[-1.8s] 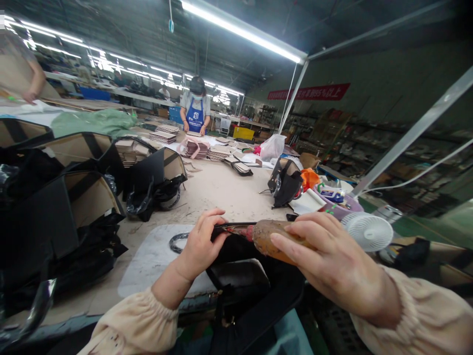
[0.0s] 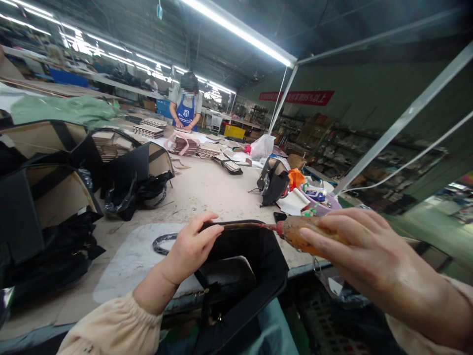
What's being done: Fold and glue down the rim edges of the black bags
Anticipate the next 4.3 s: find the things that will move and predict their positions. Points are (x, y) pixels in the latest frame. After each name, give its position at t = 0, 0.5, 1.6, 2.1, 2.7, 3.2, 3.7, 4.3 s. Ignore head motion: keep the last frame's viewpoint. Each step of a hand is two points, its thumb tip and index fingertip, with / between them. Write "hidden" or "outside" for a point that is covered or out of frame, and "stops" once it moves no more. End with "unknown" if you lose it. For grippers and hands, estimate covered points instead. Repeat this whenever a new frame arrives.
amber glue bottle with red nozzle: (307, 235) (311, 234) (309, 234) (305, 231) (324, 227) (328, 220) (320, 226) (305, 222)
right hand: (324, 248)/(294, 232) (330, 249)/(299, 235) (330, 247)/(300, 235) (319, 244)/(294, 231) (337, 236)/(326, 217) (326, 230)/(335, 208) (334, 232)/(318, 217) (319, 229)/(294, 220)

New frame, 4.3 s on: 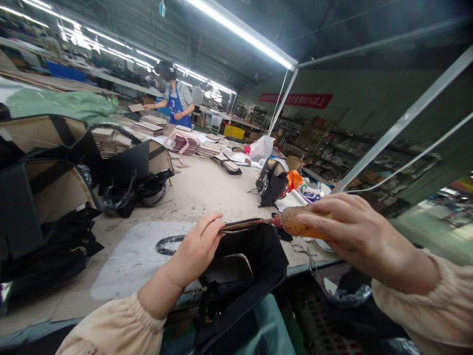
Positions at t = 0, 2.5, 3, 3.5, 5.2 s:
amber glue bottle with red nozzle: (303, 222) (304, 236) stops
black handbag with wrapped handles: (240, 274) (247, 250) (245, 230) (244, 212) (238, 173)
left hand: (219, 234)/(225, 226) (225, 225)/(206, 195) unknown
right hand: (316, 229)/(293, 219) (272, 295)/(277, 253) unknown

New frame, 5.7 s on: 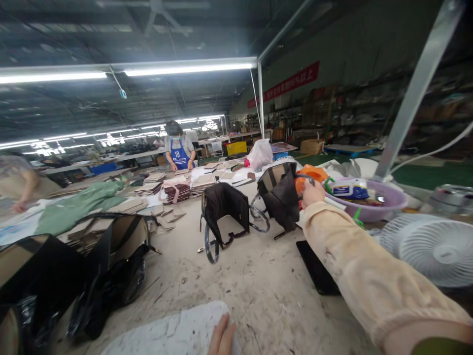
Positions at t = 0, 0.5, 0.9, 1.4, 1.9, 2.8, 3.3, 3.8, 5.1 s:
black handbag with wrapped handles: (282, 183) (283, 153) (332, 165) hidden hidden outside outside outside outside

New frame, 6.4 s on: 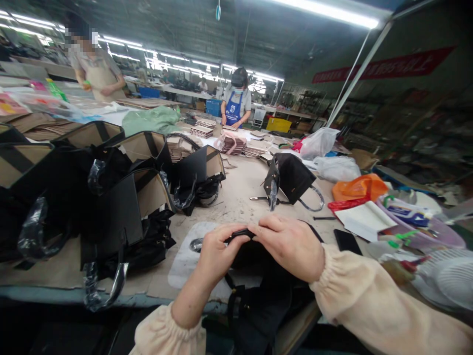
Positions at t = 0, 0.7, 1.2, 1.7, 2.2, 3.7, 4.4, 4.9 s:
black handbag with wrapped handles: (272, 294) (272, 296) (270, 297) (271, 295) (275, 295) (279, 295) (282, 297) (281, 292)
left hand: (245, 237)/(249, 230) (248, 239)/(248, 228) (249, 240)/(250, 231) (248, 239)/(250, 231) (247, 238)/(249, 231) (259, 241)/(259, 228) (256, 232)/(257, 232) (256, 232)/(255, 232)
right hand: (259, 236)/(250, 227) (261, 237)/(262, 239) (259, 233)/(256, 233) (262, 236)/(262, 241) (274, 245)/(277, 253) (269, 229)/(277, 237) (271, 230)/(280, 237) (275, 227)/(282, 232)

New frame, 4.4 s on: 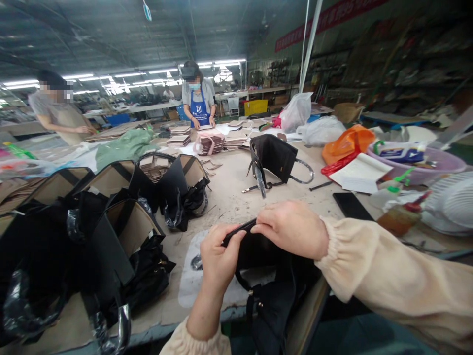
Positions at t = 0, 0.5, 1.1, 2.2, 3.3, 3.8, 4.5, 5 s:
black handbag with wrapped handles: (281, 291) (280, 286) (278, 284) (284, 272) (297, 248) (288, 244) (288, 259) (285, 265)
left hand: (241, 232)/(242, 231) (242, 231)/(241, 231) (242, 231)/(241, 231) (247, 221)/(246, 226) (250, 224)/(250, 228) stops
right hand: (255, 225)/(267, 227) (259, 220)/(269, 222) (259, 218)/(270, 220) (273, 219)/(277, 220) unknown

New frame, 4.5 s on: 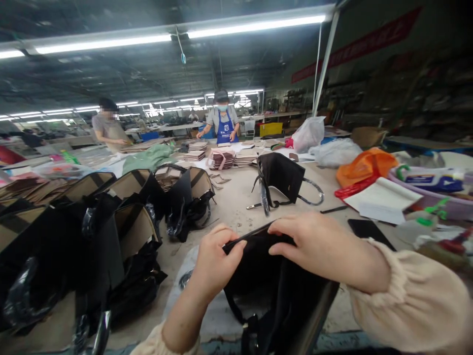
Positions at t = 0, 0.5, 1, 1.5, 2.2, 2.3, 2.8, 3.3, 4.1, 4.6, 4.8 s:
black handbag with wrapped handles: (279, 286) (276, 293) (276, 293) (275, 292) (275, 294) (275, 294) (282, 293) (279, 293) (281, 297) (268, 298) (281, 344)
left hand: (242, 241)/(242, 250) (243, 241)/(242, 250) (243, 242)/(241, 249) (243, 242)/(242, 250) (249, 241)/(244, 242) (255, 239)/(251, 237) (253, 238)/(249, 246) (252, 238)/(248, 247) (266, 226)/(258, 232) (258, 235)/(251, 241) (242, 256)/(237, 267)
right hand: (273, 246)/(272, 240) (270, 231)/(284, 239) (268, 229)/(282, 234) (268, 227)/(283, 231) (266, 228)/(278, 230) (267, 228)/(278, 230) (282, 227)/(276, 215) (281, 225)/(280, 224) (289, 233)/(287, 214) outside outside

